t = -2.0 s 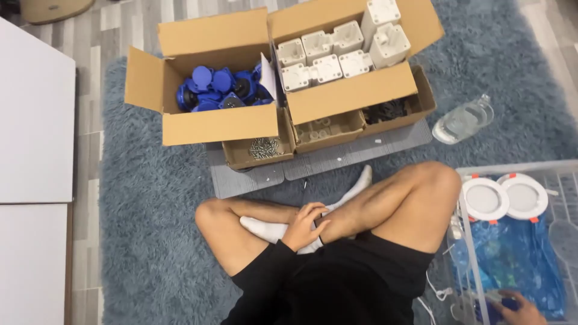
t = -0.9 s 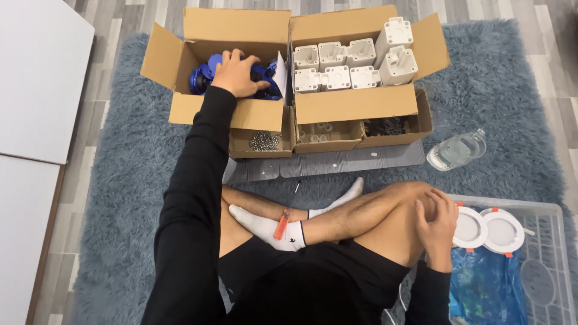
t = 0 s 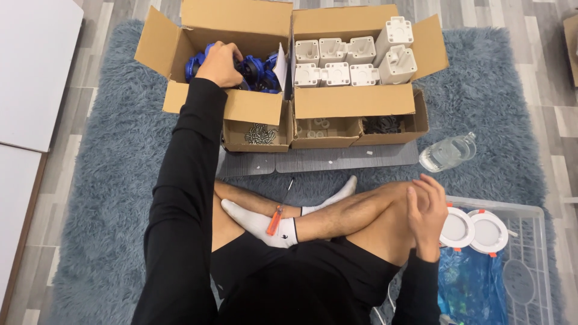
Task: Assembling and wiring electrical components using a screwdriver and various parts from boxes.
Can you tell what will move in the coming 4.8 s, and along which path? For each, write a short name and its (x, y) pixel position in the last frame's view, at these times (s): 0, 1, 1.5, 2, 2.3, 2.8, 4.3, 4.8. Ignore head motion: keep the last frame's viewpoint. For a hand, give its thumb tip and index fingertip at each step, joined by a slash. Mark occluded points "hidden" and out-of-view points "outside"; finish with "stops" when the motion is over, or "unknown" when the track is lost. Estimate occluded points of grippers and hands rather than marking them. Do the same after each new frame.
blue flip-lid socket: (237, 65) (297, 171) (305, 169) (304, 168) (306, 167) (306, 166) (300, 157) (300, 157)
black rubber gasket: hidden hidden hidden (380, 117) (378, 119) (380, 127) (312, 174) (310, 173)
left hand: (232, 75)/(238, 62) (306, 184)/(306, 164) (312, 177)/(311, 163) (312, 178)/(309, 162) (313, 178)/(310, 161) (312, 179)/(310, 163) (302, 179)/(304, 179) (300, 178)/(306, 175)
right hand: (409, 191)/(414, 183) (365, 121)/(375, 132) (363, 123)/(377, 126) (379, 123)/(377, 112) (378, 125)/(380, 112) (388, 128)/(388, 124) (321, 181)/(322, 180) (320, 177)/(320, 176)

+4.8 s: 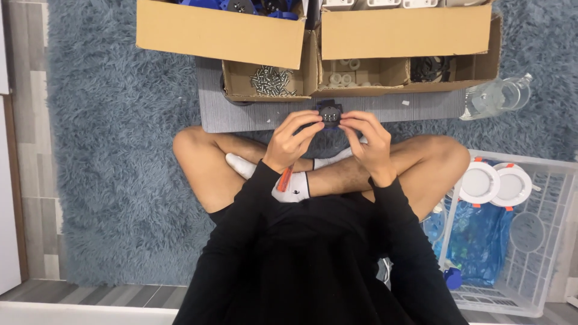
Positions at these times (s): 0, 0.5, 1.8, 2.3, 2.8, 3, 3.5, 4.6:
blue flip-lid socket: (330, 114) (332, 116) (334, 118) (334, 118) (336, 138) (336, 144) (331, 163) (319, 181)
black rubber gasket: (331, 117) (330, 116) (330, 113) (330, 112) (332, 133) (331, 139) (326, 155) hidden
left hand: (318, 124)/(326, 122) (319, 122)/(324, 120) (327, 127)/(320, 105) (326, 126)/(319, 101) (326, 143)/(325, 121) (326, 148)/(328, 128) (316, 150)/(320, 145) (308, 175)/(313, 145)
right hand: (342, 122)/(342, 121) (341, 121)/(340, 119) (341, 122)/(340, 121) (339, 125)/(338, 123) (345, 124)/(342, 120) (343, 129)/(342, 126) (337, 145)/(337, 142) outside

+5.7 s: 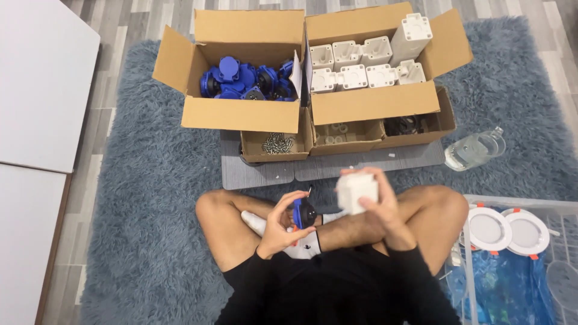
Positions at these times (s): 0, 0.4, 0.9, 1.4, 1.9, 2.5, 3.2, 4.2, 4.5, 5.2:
blue flip-lid socket: (304, 214) (304, 211) (309, 217) (318, 221) (322, 221) (315, 220) (306, 222) (315, 222) (308, 216) (300, 212)
white socket housing: (357, 192) (331, 208) (329, 217) (327, 221) (326, 222) (313, 210) (312, 218) (320, 214) (314, 210) (308, 206)
small white plastic plug: hidden hidden hidden hidden hidden hidden hidden hidden (326, 135) (325, 207)
left hand: (316, 230)/(304, 194) (314, 230)/(300, 195) (321, 232)/(308, 204) (329, 237)/(322, 211) (333, 239)/(326, 211) (320, 222)/(309, 190) (307, 218)/(310, 202) (329, 230)/(316, 202) (320, 221)/(311, 197) (306, 209)/(303, 192)
right hand: (357, 200)/(358, 171) (323, 233)/(330, 187) (320, 238)/(319, 194) (319, 238)/(321, 201) (322, 238)/(321, 201) (317, 234)/(309, 199) (327, 136)/(334, 143) (317, 127)/(331, 132) (329, 141)/(330, 132) (328, 214)/(324, 204)

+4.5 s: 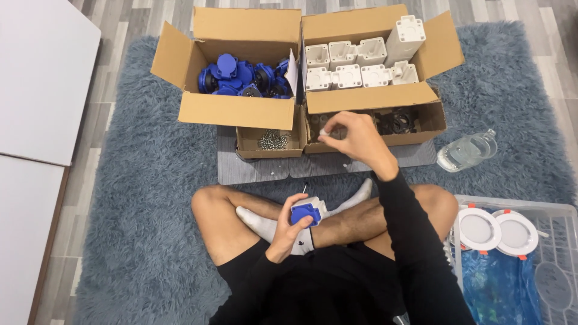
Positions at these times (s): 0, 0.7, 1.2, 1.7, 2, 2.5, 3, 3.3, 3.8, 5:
blue flip-lid socket: (304, 215) (296, 210) (302, 214) (320, 221) (323, 220) (318, 192) (328, 169) (326, 165) stops
white socket housing: (311, 209) (304, 204) (308, 207) (317, 208) (320, 207) (323, 183) (328, 174) stops
small white plastic plug: (323, 135) (321, 206) (322, 211) (333, 205) (334, 197) (335, 182) (345, 167) hidden hidden hidden
orange-handled screwdriver: (305, 190) (305, 190) (305, 190) (305, 190) (305, 190) (305, 190) (296, 229) (335, 210) (348, 149) (338, 135)
left hand: (316, 219)/(308, 196) (302, 207)/(300, 191) (307, 211)/(306, 195) (332, 225)/(315, 197) (337, 225)/(319, 197) (334, 202)/(318, 174) (338, 183)/(321, 154) (335, 180)/(318, 152) (335, 178)/(326, 154) (278, 139)/(272, 126)
right hand: (326, 141)/(327, 132) (324, 212)/(320, 202) (323, 214)/(321, 209) (331, 204)/(328, 202) (335, 198)/(329, 201) (312, 242)/(303, 230) (302, 232)/(299, 229) (333, 221)/(333, 204) (370, 154)/(399, 143) (365, 135)/(385, 122)

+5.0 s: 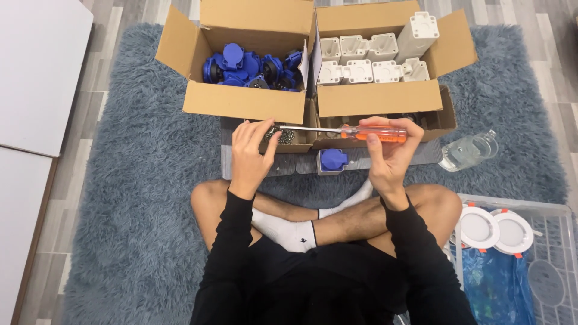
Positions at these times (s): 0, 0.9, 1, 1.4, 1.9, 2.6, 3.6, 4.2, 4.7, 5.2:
orange-handled screwdriver: (345, 132) (354, 133) (356, 134) (358, 136) (358, 141) (397, 130) (363, 125) (359, 132) (358, 134) (357, 129)
small metal screw: (275, 127) (280, 129) (280, 130) (274, 128) (276, 137) (336, 158) stops
left hand: (279, 134)/(274, 120) (277, 130)/(282, 125) (276, 130)/(280, 127) (270, 132)/(270, 127) (268, 139)/(270, 133) (328, 180)/(319, 162) (339, 180)/(329, 163) stops
right hand: (371, 132)/(393, 120) (379, 133)/(400, 121) (382, 135)/(403, 123) (391, 137)/(411, 127) (389, 143)/(408, 132) (417, 120)/(460, 91) (364, 125)/(385, 91) (377, 135)/(365, 98) (345, 123)/(369, 96) (359, 136)/(361, 98)

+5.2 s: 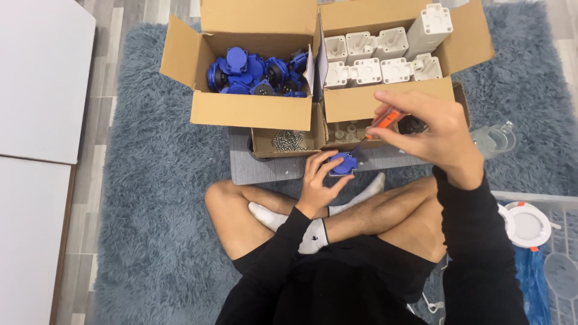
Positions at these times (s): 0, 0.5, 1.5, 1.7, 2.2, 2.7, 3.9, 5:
orange-handled screwdriver: (372, 132) (370, 133) (370, 133) (371, 133) (370, 135) (373, 135) (373, 137) (340, 139)
right hand: (373, 134)/(376, 94) (377, 134)/(368, 87) (379, 136)/(370, 98) (362, 128)/(374, 101) (386, 144)/(371, 97) (352, 130)/(375, 99) (368, 140)/(373, 107) (338, 138)/(352, 123)

